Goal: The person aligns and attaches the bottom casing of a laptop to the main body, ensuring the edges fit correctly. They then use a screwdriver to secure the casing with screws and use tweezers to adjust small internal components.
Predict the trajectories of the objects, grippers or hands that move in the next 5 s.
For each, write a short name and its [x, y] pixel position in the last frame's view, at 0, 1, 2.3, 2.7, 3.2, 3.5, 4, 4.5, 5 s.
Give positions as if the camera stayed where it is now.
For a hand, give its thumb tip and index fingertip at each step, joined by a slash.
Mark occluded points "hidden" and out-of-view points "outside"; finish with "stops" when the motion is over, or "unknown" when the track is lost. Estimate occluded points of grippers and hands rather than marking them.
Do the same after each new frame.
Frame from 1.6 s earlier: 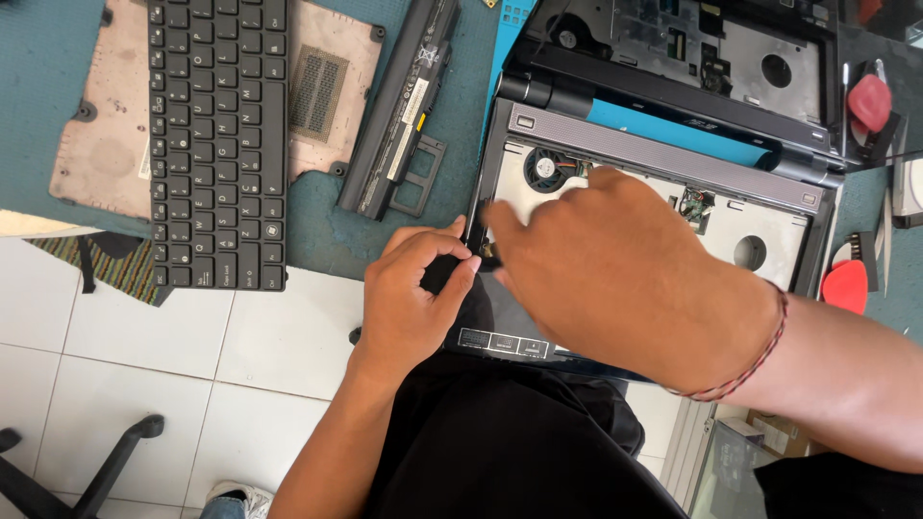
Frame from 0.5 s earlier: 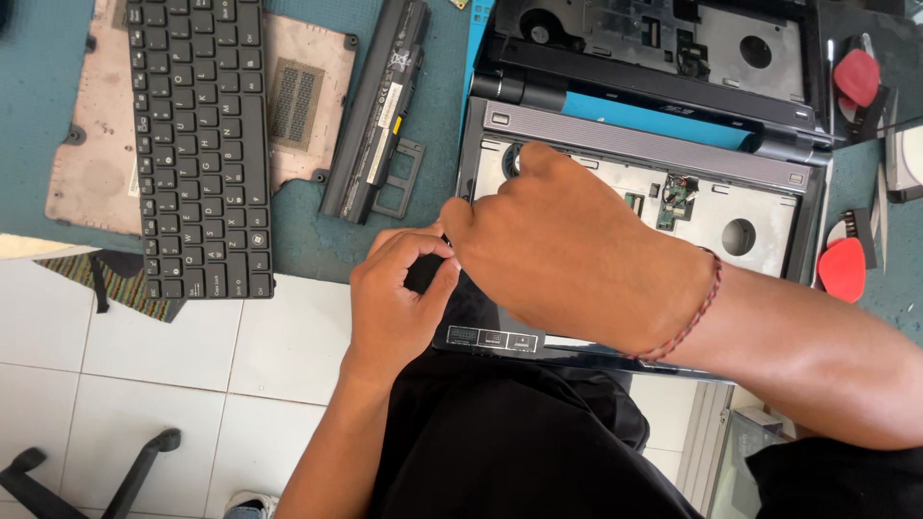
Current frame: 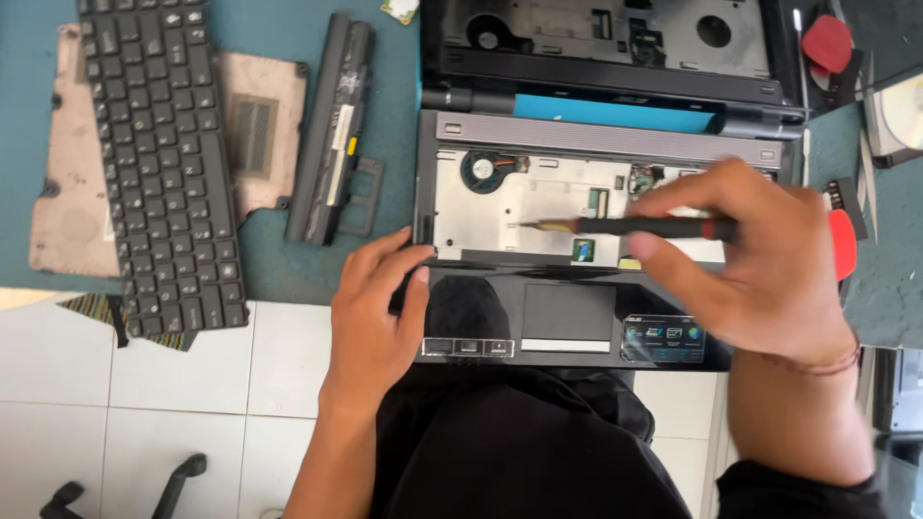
red and black screwdriver: [635, 226] [823, 255] [778, 225] stops
left hand: [419, 270]/[430, 250] [641, 296]/[613, 248] [409, 252]/[396, 257] [431, 212]/[426, 211] [436, 212]/[433, 209] [424, 211]/[433, 211] [435, 206]/[434, 207] [437, 215]/[426, 229] [433, 222]/[428, 229]
right hand: [633, 236]/[649, 214] [838, 269]/[867, 251] [873, 279]/[854, 288] [810, 231]/[813, 226] [840, 217]/[846, 210] [790, 236]/[831, 173] [784, 234]/[795, 188] [795, 246]/[798, 195] [786, 244]/[804, 196]

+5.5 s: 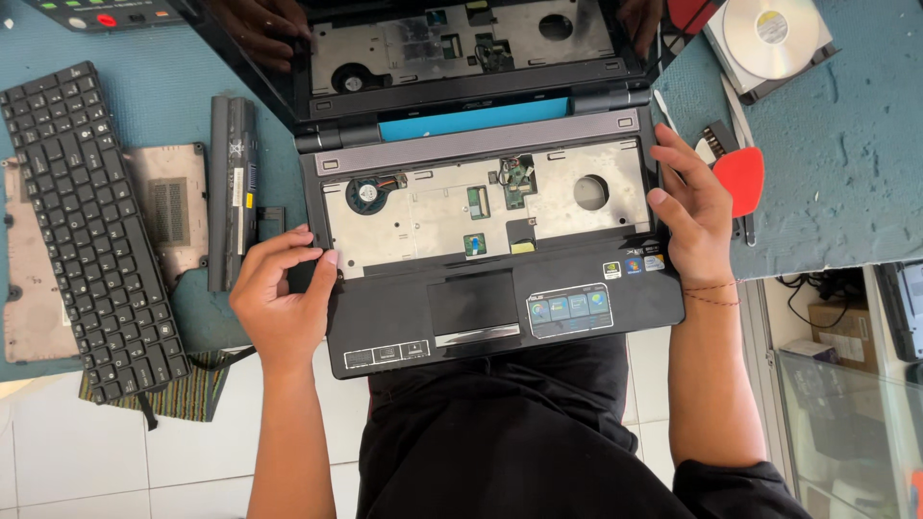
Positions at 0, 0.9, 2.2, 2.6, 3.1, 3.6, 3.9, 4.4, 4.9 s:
silver tweezers: [738, 115] [738, 115] [738, 115] [738, 115] [738, 115] [728, 104] [792, 55] [613, 278] [582, 312]
left hand: [331, 250]/[318, 255] [332, 248]/[320, 256] [339, 245]/[325, 260] [517, 303]/[514, 286] [620, 349]/[625, 309] [616, 358]/[617, 317] [614, 352]/[613, 317] [568, 324]/[556, 288] [517, 316]/[520, 316]
right hand: [648, 190]/[656, 151] [652, 189]/[653, 158] [657, 189]/[658, 160] [650, 244]/[650, 217] [694, 274]/[691, 261] [736, 137]/[737, 139] [791, 97]/[794, 95] [586, 300]/[589, 270] [555, 327]/[561, 312]

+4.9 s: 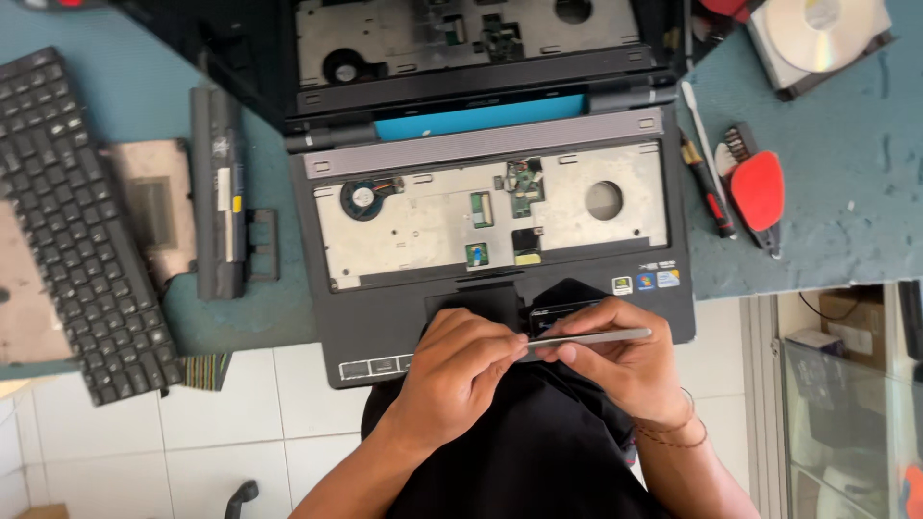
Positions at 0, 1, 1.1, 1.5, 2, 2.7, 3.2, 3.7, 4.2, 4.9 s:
silver tweezers: [588, 337] [577, 330] [575, 331] [547, 323] [547, 276] [535, 269] [530, 272] [527, 245] stops
left hand: [518, 342]/[522, 344] [494, 331]/[497, 332] [490, 328]/[493, 331] [489, 321]/[494, 317] [484, 269]/[470, 255] [483, 276]/[471, 257] [480, 272]/[474, 265] [483, 276]/[477, 265] stops
right hand: [558, 351]/[566, 334] [556, 330]/[576, 332] [559, 331]/[573, 332] [554, 326]/[537, 313] [561, 279]/[550, 271] [546, 270]/[530, 263] [549, 274]/[535, 266] [544, 249]/[539, 243] stops

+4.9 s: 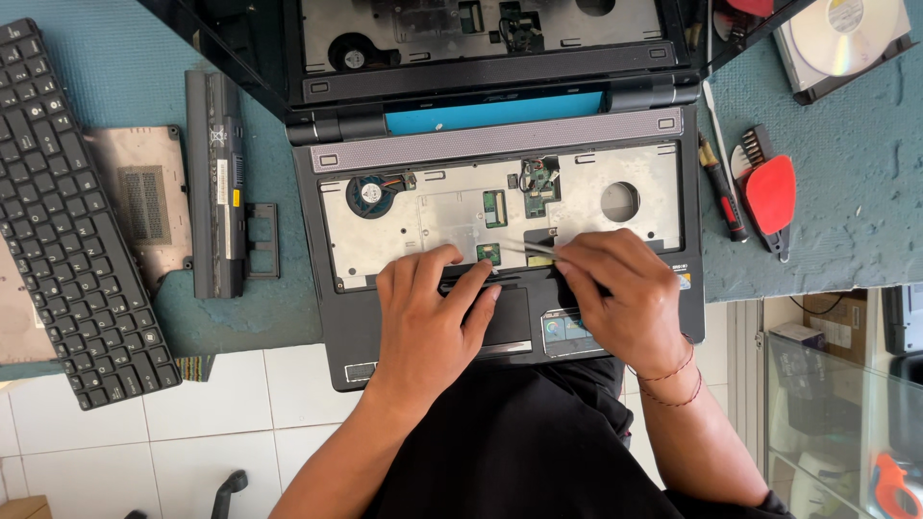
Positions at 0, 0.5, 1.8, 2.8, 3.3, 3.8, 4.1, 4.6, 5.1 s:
open black laptop: [500, 218] [500, 218] [500, 218] [500, 218] [499, 208] [497, 212] [496, 214] [487, 223] [471, 228]
silver tweezers: [537, 251] [692, 189] [706, 222] stops
left hand: [495, 285]/[487, 268] [500, 288]/[498, 264] [647, 359]/[650, 327] [330, 368]/[322, 348] [361, 321]/[336, 278] [378, 275]/[328, 214] [327, 253]/[324, 214] [316, 263]/[323, 277] [316, 270]/[327, 247]
right hand: [564, 252]/[553, 253] [691, 223]/[709, 202] [677, 344]/[683, 328] [580, 278]/[593, 264] [658, 240]/[717, 191] [643, 216]/[702, 145] [651, 228]/[700, 154] [643, 234]/[669, 183] [659, 227]/[689, 188]

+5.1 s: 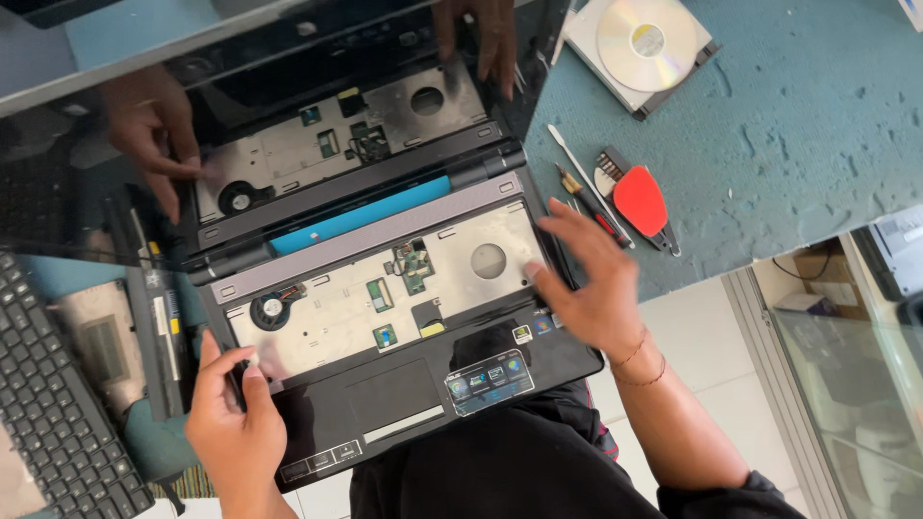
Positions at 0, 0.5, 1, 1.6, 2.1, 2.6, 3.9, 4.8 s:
red plastic pry pick: [640, 200] [673, 184] stops
black plastic spudger: hidden hidden hidden hidden hidden [627, 222] [442, 341] [435, 333]
left hand: [246, 375]/[251, 352] [274, 371]/[244, 346] [307, 359]/[285, 345] [591, 373]/[615, 316] [588, 351]/[607, 348] [579, 373]/[590, 347] [388, 345]/[357, 319] [381, 347]/[361, 344]
right hand: [530, 262]/[542, 224] [662, 196]/[671, 183] [582, 290]/[585, 282] [594, 296]/[593, 287] [607, 284]/[617, 281] [644, 288]/[644, 249] [397, 331]/[391, 329] [395, 330]/[393, 329]

